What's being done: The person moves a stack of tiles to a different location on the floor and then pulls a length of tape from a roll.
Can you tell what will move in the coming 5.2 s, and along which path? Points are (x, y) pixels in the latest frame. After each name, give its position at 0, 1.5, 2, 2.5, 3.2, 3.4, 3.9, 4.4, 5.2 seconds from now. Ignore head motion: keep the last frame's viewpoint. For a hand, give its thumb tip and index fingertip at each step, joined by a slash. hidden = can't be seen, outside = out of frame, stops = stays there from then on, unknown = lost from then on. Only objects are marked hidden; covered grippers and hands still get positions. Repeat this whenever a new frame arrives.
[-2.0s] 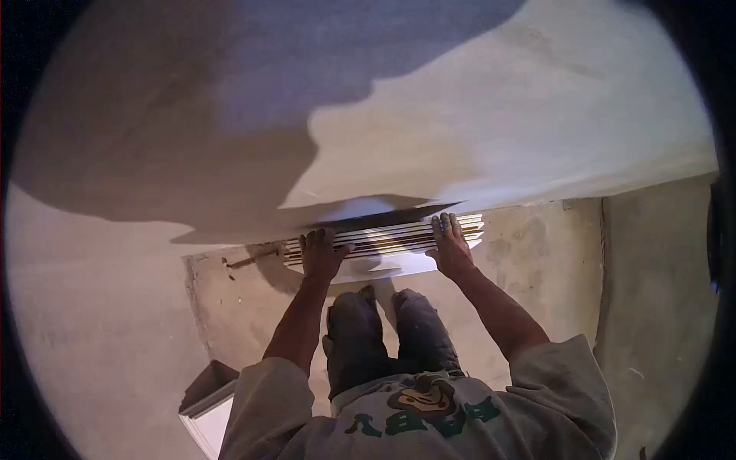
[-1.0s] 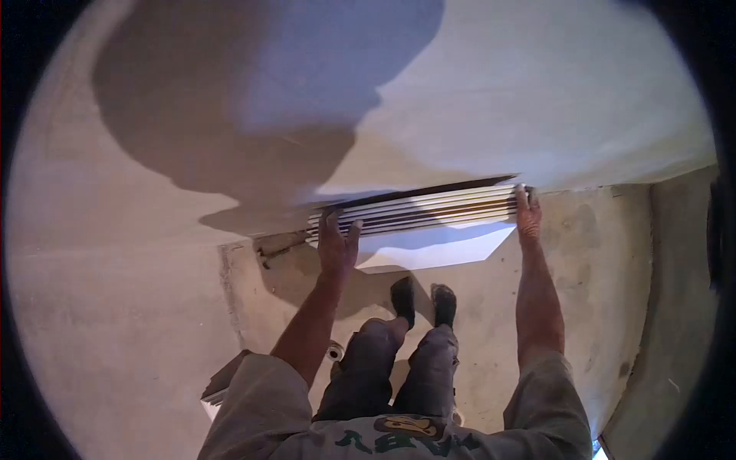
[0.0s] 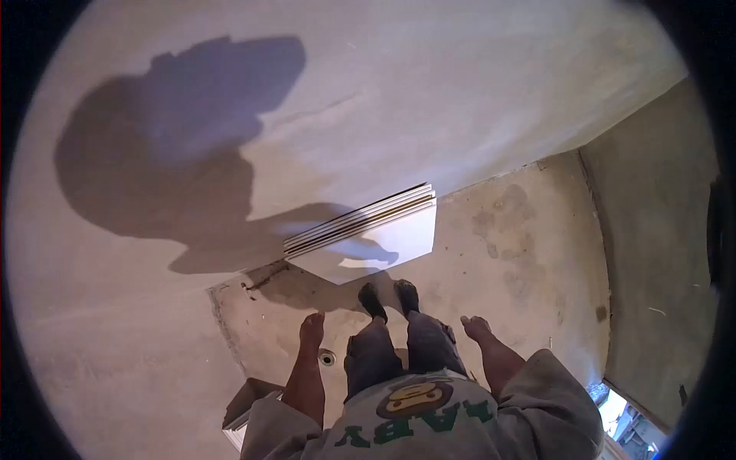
left hand: (325, 321)/(320, 315) (380, 391)/(388, 387) (406, 388)/(415, 383) (407, 418)/(415, 412) (402, 411)/(409, 406) (399, 425)/(406, 421) (380, 418)/(389, 414) (371, 431)/(380, 428) (340, 453)/(349, 448)
right hand: (463, 315)/(473, 319) (305, 237)/(305, 230) (316, 235)/(306, 225) (311, 237)/(299, 228) (299, 245)/(291, 236) (301, 247)/(294, 236) (298, 252)/(291, 239) (301, 241)/(296, 227) (229, 371)/(226, 360)

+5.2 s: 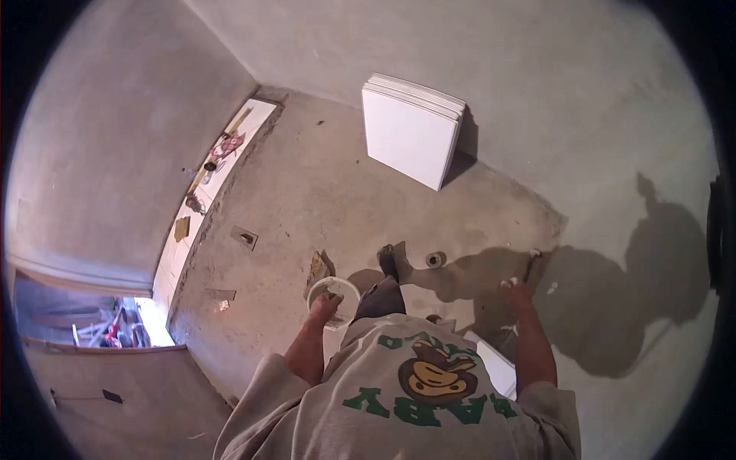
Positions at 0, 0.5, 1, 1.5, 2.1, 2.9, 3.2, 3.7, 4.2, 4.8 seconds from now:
stack of white tiles with brown backs: (409, 137) (409, 137) (409, 137) (409, 137) (404, 134) (390, 142) (387, 153) (380, 175) stops
left hand: (341, 296)/(338, 297) (302, 194)/(301, 200) (318, 130)/(311, 135) (354, 81)/(347, 87) (374, 88)/(366, 86) (364, 91)/(359, 96) (354, 107)/(352, 114) (345, 125)/(339, 133) (355, 124)/(350, 136) (355, 119)/(349, 130)
right hand: (503, 285)/(511, 283) (461, 243)/(467, 247) (439, 142)/(452, 145) (453, 113)/(460, 123) (455, 115)/(461, 124) (452, 126)/(455, 135) (448, 133)/(452, 143) (434, 152)/(432, 164) (430, 151)/(431, 164) (423, 154)/(423, 168)

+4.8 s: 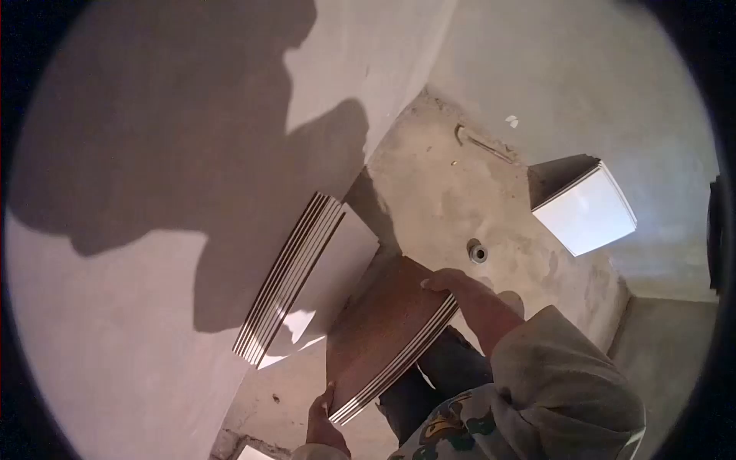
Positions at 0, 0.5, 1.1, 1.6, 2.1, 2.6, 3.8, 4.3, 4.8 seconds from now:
stack of white tiles with brown backs: (386, 336) (418, 369) (496, 360) (548, 306) (577, 282) (596, 285) (597, 312) (617, 335) (616, 345)
left hand: (327, 381)/(339, 386) (369, 413)/(354, 420) (506, 383)/(473, 392) (583, 267)/(556, 254) (617, 223)/(597, 209) (639, 243)/(623, 242) (646, 277)/(641, 261) (659, 315)/(656, 304) (658, 323)/(655, 313)
right hand: (421, 283)/(430, 281) (514, 345)/(515, 346) (587, 366)/(577, 369) (618, 341)/(611, 345) (637, 322)/(626, 329) (643, 305)/(634, 313) (608, 366)/(606, 361) (626, 382)/(623, 380) (622, 389)/(618, 387)

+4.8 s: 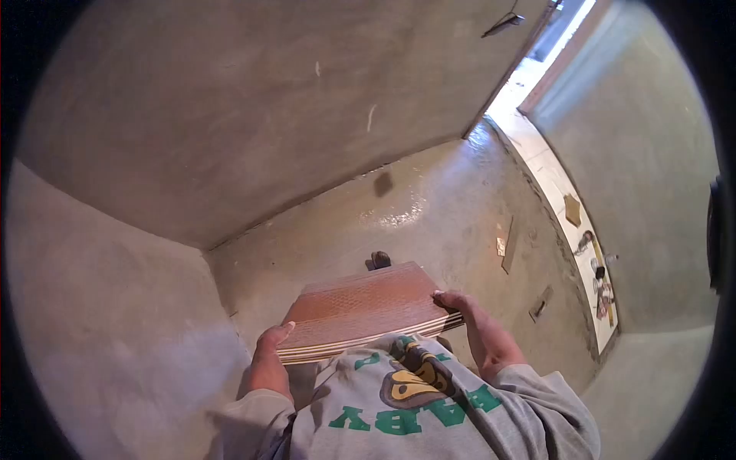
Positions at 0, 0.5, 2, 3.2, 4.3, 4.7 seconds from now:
stack of white tiles with brown backs: (366, 312) (369, 260) (347, 226) (344, 219) (329, 190) (328, 186)
left hand: (293, 319)/(286, 328) (308, 257)/(296, 275) (295, 223)/(286, 233) (285, 225)/(281, 231) (286, 195)/(265, 198) (280, 191)/(266, 193)
right hand: (432, 290)/(432, 297) (419, 212)/(416, 219) (385, 184)/(390, 192) (392, 174)/(399, 175) (375, 157)/(381, 140) (369, 146)/(376, 134)

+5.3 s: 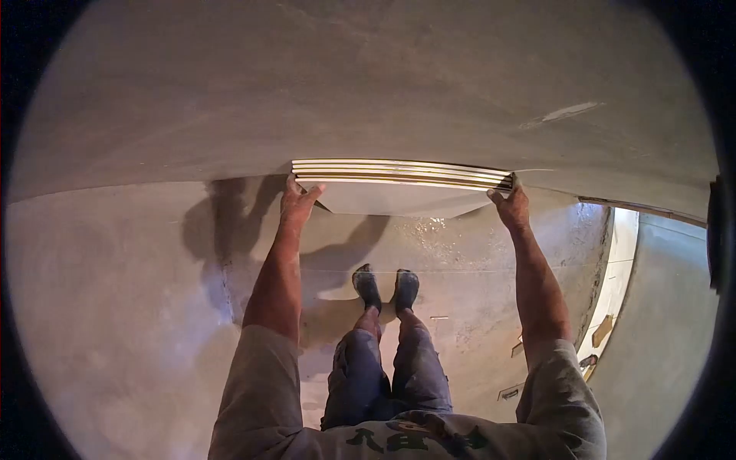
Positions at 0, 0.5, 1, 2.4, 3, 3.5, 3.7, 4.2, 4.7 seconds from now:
stack of white tiles with brown backs: (401, 186) (398, 186) (414, 194) (414, 194) hidden hidden hidden hidden hidden
left hand: (322, 187)/(301, 172) (351, 249)/(331, 239) (323, 322)/(318, 324) (407, 402)/(404, 388) outside outside/(385, 457) outside outside outside
right hand: (491, 191)/(509, 175) (487, 187)/(510, 184) (456, 335)/(466, 327) outside/(306, 459) (274, 407)/(271, 403) outside/(281, 458) outside outside outside

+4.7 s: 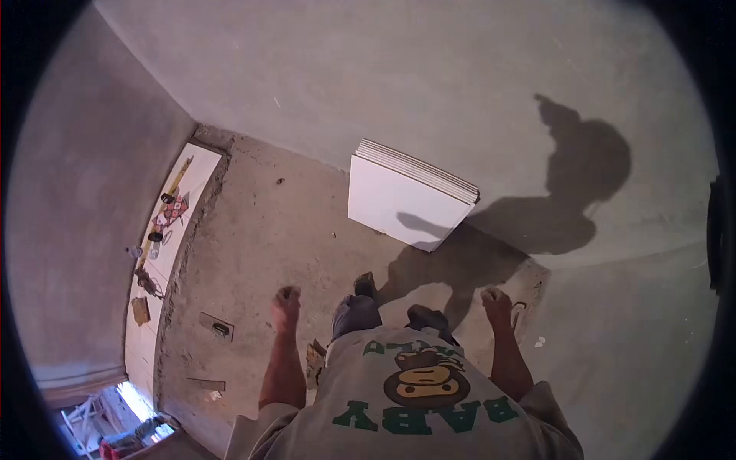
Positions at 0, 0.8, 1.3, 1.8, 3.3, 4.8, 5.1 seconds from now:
stack of white tiles with brown backs: (408, 200) (408, 200) (408, 200) (408, 200) (408, 204) (391, 247) (391, 247)
right hand: (488, 292)/(491, 294) (654, 136)/(615, 57) (556, 76)/(540, 36) (542, 85)/(535, 52) (466, 197)/(473, 204) (449, 247)/(446, 258) (442, 241)/(441, 255)

